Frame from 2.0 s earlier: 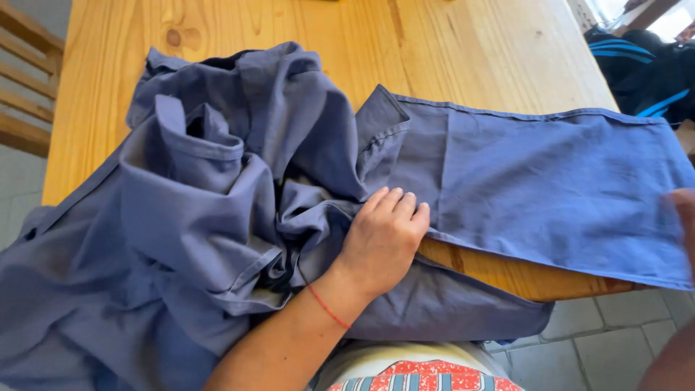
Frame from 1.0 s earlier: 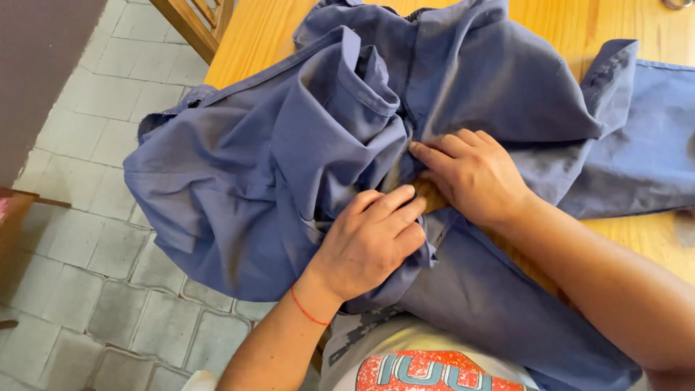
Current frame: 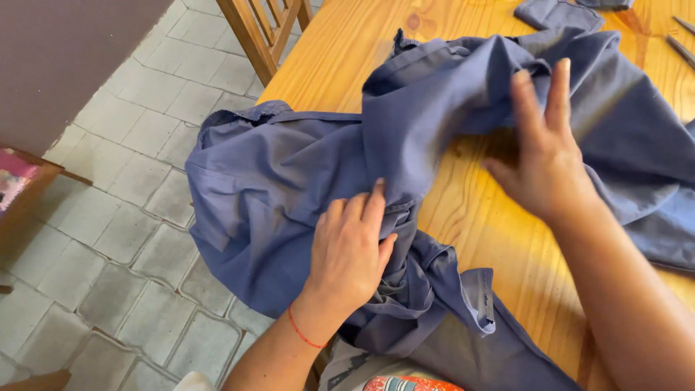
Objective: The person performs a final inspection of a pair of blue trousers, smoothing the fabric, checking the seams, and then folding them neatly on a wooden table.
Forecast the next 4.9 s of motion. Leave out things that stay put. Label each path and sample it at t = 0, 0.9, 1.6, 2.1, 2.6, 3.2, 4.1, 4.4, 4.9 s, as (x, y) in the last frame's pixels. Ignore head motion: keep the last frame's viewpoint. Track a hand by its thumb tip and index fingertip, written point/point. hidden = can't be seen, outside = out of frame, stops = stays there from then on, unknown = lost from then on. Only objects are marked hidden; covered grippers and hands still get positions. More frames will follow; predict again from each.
blue trousers with frayed hems: (576, 130) (593, 120) (513, 98) (459, 101) (528, 108) (601, 115) (617, 50) (612, 41) outside
blue trousers with elastic waistband: (337, 239) (371, 230) (359, 237) (354, 245) (355, 231) (372, 207) (380, 186) (377, 174) (362, 166)
left hand: (393, 237)/(380, 182) (390, 216)/(408, 195) (410, 300)/(389, 261) (352, 216)/(346, 228) (297, 229)/(280, 234) (433, 275)/(435, 193) (423, 261)/(443, 204) (419, 268)/(442, 210) (419, 270)/(443, 213)
right hand: (498, 161)/(524, 80) (510, 144)/(501, 68) (541, 77)/(534, 61) (395, 139)/(401, 139) unknown

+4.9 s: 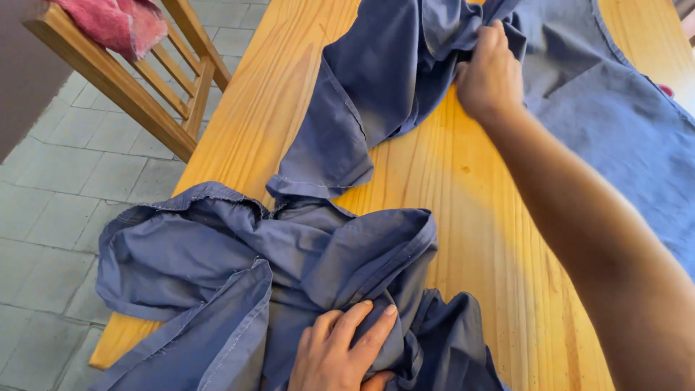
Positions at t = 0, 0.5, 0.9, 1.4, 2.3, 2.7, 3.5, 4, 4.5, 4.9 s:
blue trousers with frayed hems: (500, 60) (538, 65) (568, 91) (503, 67) (593, 238) stops
blue trousers with elastic waistband: (288, 299) (298, 277) (298, 277) (298, 277) (410, 335) (487, 294) (444, 331) (444, 335) (402, 291) (426, 318)
left hand: (383, 376)/(395, 309) (357, 315)/(387, 312) (396, 366)/(386, 308) (393, 376)/(390, 317) (516, 255)/(521, 191) (310, 221)/(279, 212) (154, 239)/(152, 239) (219, 241)/(201, 237) (183, 240)/(168, 243) (118, 223)/(124, 243)
right hand: (459, 72)/(472, 47) (394, 89)/(396, 91) (520, 154)/(543, 114) (501, 92)/(515, 48) (581, 311)/(579, 299) unknown

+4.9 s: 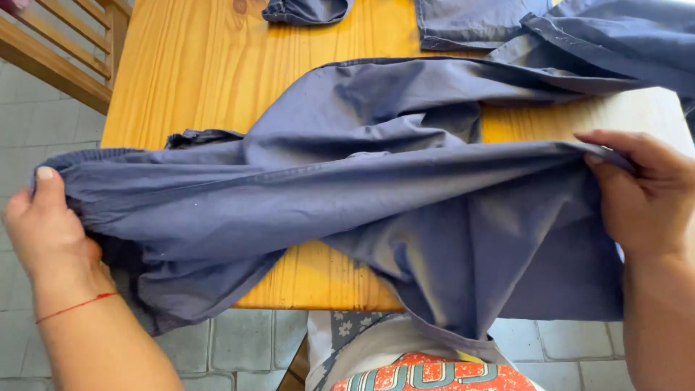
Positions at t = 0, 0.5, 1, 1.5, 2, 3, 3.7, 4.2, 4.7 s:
blue trousers with elastic waistband: (358, 185) (351, 200) (344, 220) (348, 212) (341, 206) stops
left hand: (51, 169)/(65, 188) (116, 220)/(119, 222) (106, 215)/(108, 223) (91, 225)/(93, 238) (399, 234)/(401, 212) (397, 208)/(400, 220) (402, 218)/(408, 213) (412, 227)/(405, 228) (410, 213)/(408, 217)
right hand: (569, 166)/(563, 148) (489, 192)/(480, 207) (429, 245)/(428, 253) (417, 230)/(411, 216) (414, 236)/(417, 217) (408, 249)/(404, 241) (414, 229)/(422, 227) (415, 221)/(430, 208) (424, 229)/(426, 210)

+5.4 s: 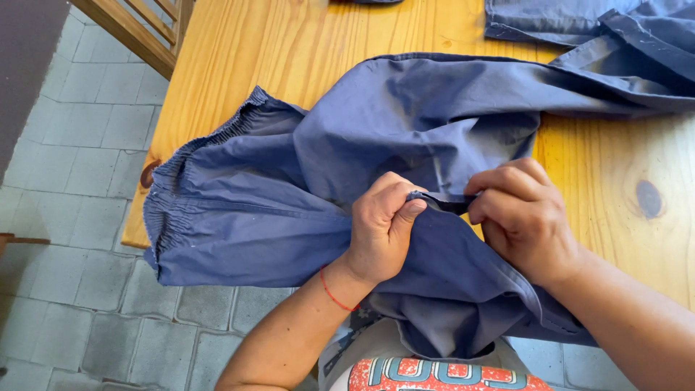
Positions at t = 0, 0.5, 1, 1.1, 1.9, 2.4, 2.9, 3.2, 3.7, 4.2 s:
blue trousers with elastic waistband: (386, 190) (389, 178) (391, 177) (390, 180) (396, 187) stops
left hand: (419, 202)/(425, 203) (451, 212)/(455, 186) (448, 210)/(429, 213) (453, 213)/(435, 211) (438, 210)/(431, 207) (439, 217)/(438, 204) (443, 215)/(429, 215) (446, 216)/(426, 216) (447, 213)/(437, 208) (454, 213)/(449, 212)
right hand: (492, 196)/(477, 219) (461, 208)/(457, 210) (458, 210)/(458, 204) (461, 208)/(457, 204) (478, 208)/(467, 210) (470, 206)/(459, 197) (487, 209)/(462, 215) (454, 229)/(455, 209) (451, 218)/(457, 222) (452, 215)/(461, 213)

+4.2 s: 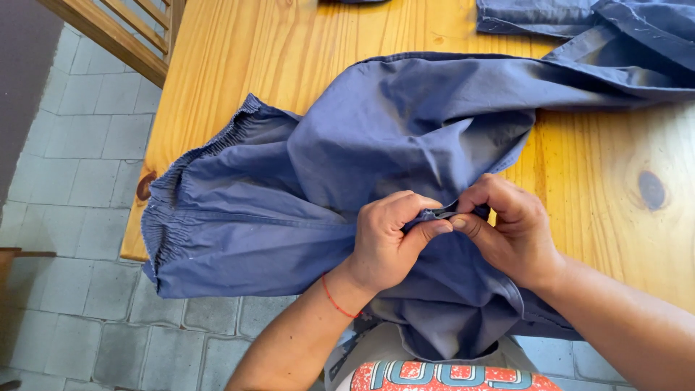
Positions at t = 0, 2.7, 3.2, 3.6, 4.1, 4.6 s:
blue trousers with elastic waistband: (389, 190) (341, 188) (354, 181) (364, 176) (360, 188) (339, 204)
left hand: (450, 216)/(445, 215) (123, 115)/(131, 144) unknown
right hand: (448, 217)/(458, 214) (645, 163)/(683, 153) unknown

